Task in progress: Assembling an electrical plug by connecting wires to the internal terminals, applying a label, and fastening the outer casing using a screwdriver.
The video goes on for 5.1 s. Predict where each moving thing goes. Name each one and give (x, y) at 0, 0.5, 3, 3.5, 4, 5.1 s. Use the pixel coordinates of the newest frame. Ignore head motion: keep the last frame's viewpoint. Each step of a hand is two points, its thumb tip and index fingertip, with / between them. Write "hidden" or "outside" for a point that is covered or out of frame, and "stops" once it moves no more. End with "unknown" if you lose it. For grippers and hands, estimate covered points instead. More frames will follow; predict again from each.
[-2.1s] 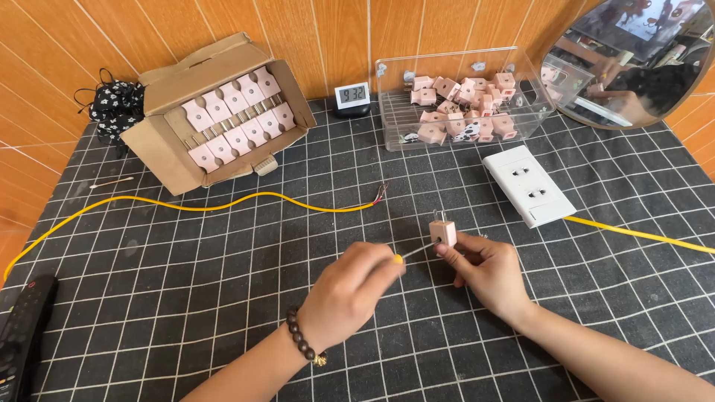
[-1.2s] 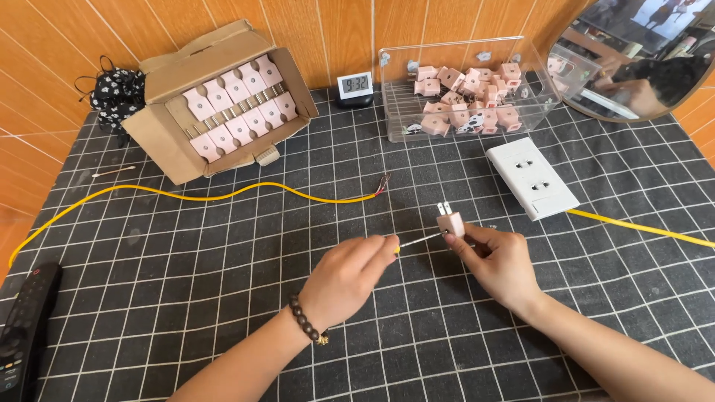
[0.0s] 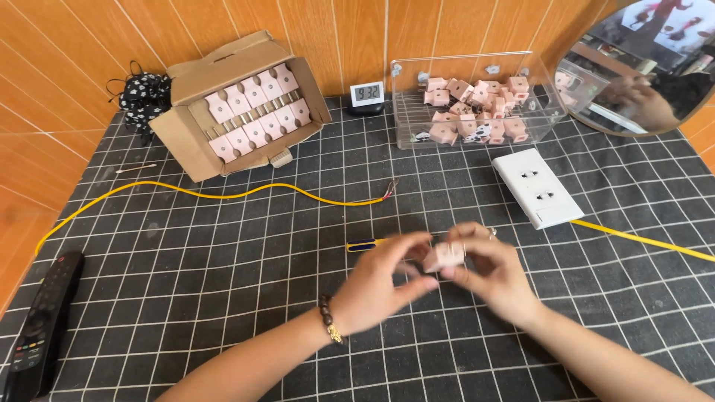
pink two-pin plug: (446, 256) (233, 101) (207, 105) stops
left hand: (428, 281)/(426, 239) (233, 124)/(241, 95) (200, 291)/(202, 292) unknown
right hand: (443, 269)/(440, 249) (435, 276)/(421, 255) unknown

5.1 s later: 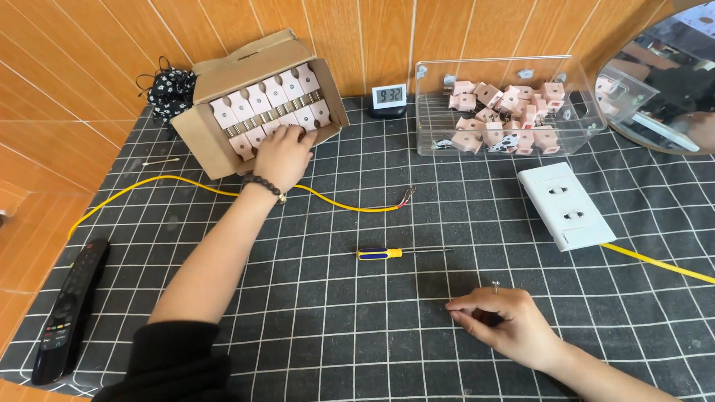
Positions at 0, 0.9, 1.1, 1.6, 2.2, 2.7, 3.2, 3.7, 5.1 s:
yellow and blue screwdriver: (395, 252) (395, 252) (395, 252) (395, 252) (381, 254) (351, 227) (401, 264) (407, 262) (392, 261)
pink plug body: (463, 102) (463, 102) (463, 102) (453, 87) (444, 73) (462, 265) (469, 258) (477, 247) (466, 259)
left hand: (308, 155)/(312, 129) (348, 177)/(342, 137) (389, 271)/(390, 240) (387, 272)/(388, 242) (381, 269)/(386, 244) (358, 239)/(361, 212) (397, 273)/(404, 258) (399, 275)/(405, 259) (379, 250)/(393, 250)
right hand: (454, 319)/(447, 310) (449, 318)/(442, 309) (467, 241)/(464, 237) (458, 106)/(453, 98) (450, 77)/(459, 70) (491, 248)/(456, 233) (485, 256)/(456, 233) (487, 261)/(467, 234) (463, 271)/(463, 237)

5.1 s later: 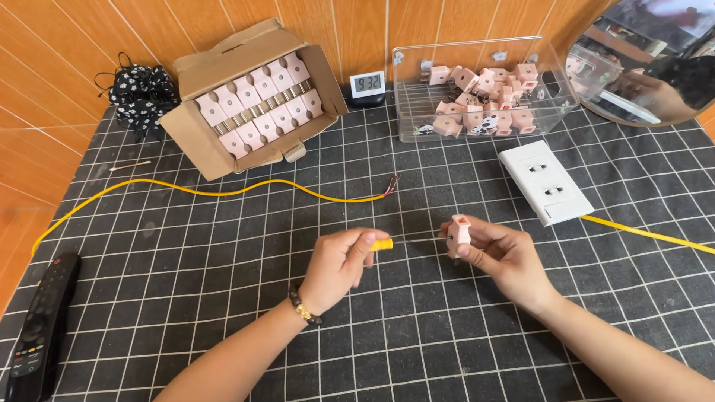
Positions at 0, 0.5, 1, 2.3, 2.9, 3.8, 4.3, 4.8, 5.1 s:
pink plug cover: hidden hidden hidden hidden hidden hidden hidden (454, 226) (425, 202)
left hand: (371, 236)/(384, 235) (373, 237)/(382, 240) (382, 247)/(389, 230) (376, 243)/(386, 238) (379, 246)/(387, 237) (379, 246)/(389, 236) (380, 241)/(387, 235) (383, 250)/(393, 244) (383, 250)/(393, 242)
right hand: (454, 250)/(452, 216) (453, 249)/(449, 217) (452, 253)/(448, 221) (452, 247)/(445, 224) (453, 245)/(446, 222) (456, 248)/(450, 222) (456, 245)/(450, 222) (462, 232)/(449, 218) (465, 228)/(451, 212)

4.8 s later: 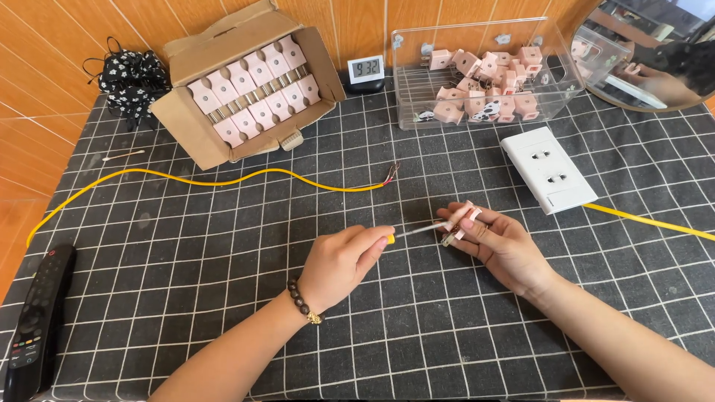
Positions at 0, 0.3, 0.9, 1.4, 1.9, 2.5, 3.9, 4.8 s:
yellow and blue screwdriver: (390, 238) (390, 238) (377, 226) (375, 225) (376, 226) (389, 239) (394, 249) (389, 240)
pink plug body: (467, 220) (469, 220) (476, 211) (468, 191) stops
pink plug cover: (456, 216) (425, 191) stops
metal plug prong: hidden hidden (451, 248) (451, 248) (452, 248) (468, 223) (466, 233) (469, 227)
left hand: (382, 240)/(392, 233) (382, 240)/(392, 231) (368, 223)/(379, 217) (366, 221)/(376, 215) (366, 222)/(375, 218) (385, 243)/(393, 229) (386, 253)/(399, 244) (387, 244)/(392, 232)
right hand: (463, 221)/(450, 207) (466, 217)/(451, 201) (466, 225)/(455, 199) (472, 219)/(472, 185) (460, 253)/(457, 246) (467, 226)/(460, 220) (464, 235)/(457, 230) (469, 227)/(461, 220)

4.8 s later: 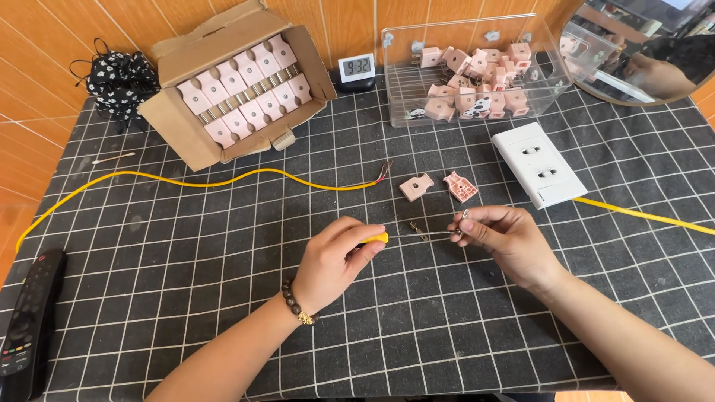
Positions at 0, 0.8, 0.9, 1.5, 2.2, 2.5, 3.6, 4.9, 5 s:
yellow and blue screwdriver: (382, 237) (385, 244) (387, 238) (385, 237) (384, 240) (383, 241) (364, 215) (363, 224) (363, 224)
metal plug prong: (461, 222) (461, 226) (464, 223) (462, 223) (460, 225) (459, 224) (443, 235) (430, 261) (428, 271)
left hand: (380, 241)/(385, 229) (376, 243)/(385, 239) (381, 244)/(392, 225) (377, 235)/(387, 225) (379, 240)/(387, 229) (372, 232)/(382, 234) (361, 217)/(364, 205) (410, 283)/(413, 273) (416, 291)/(415, 279)
right hand: (461, 222)/(453, 216) (459, 226)/(453, 220) (460, 225)/(455, 220) (459, 223)/(454, 215) (458, 224)/(453, 217) (458, 223)/(452, 217) (446, 237)/(441, 231) (428, 272)/(424, 262) (426, 283)/(422, 271)

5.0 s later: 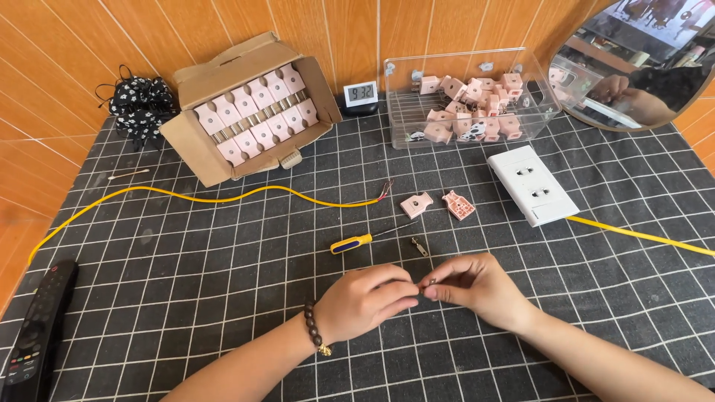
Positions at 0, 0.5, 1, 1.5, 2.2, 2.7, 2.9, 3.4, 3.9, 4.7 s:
left hand: (416, 303)/(415, 291) (418, 300)/(417, 290) (402, 276)/(404, 270) (401, 271)/(411, 260) (414, 283)/(423, 272) (411, 279)/(418, 270) (411, 280)/(419, 276) (413, 280)/(417, 277) stops
right hand: (426, 296)/(422, 285) (422, 298)/(419, 289) (427, 283)/(417, 273) (423, 277)/(413, 271) (424, 279)/(422, 272) (423, 281)/(422, 273) (422, 282)/(421, 275) (423, 281)/(422, 275) (421, 282)/(423, 273) (425, 286)/(424, 278)

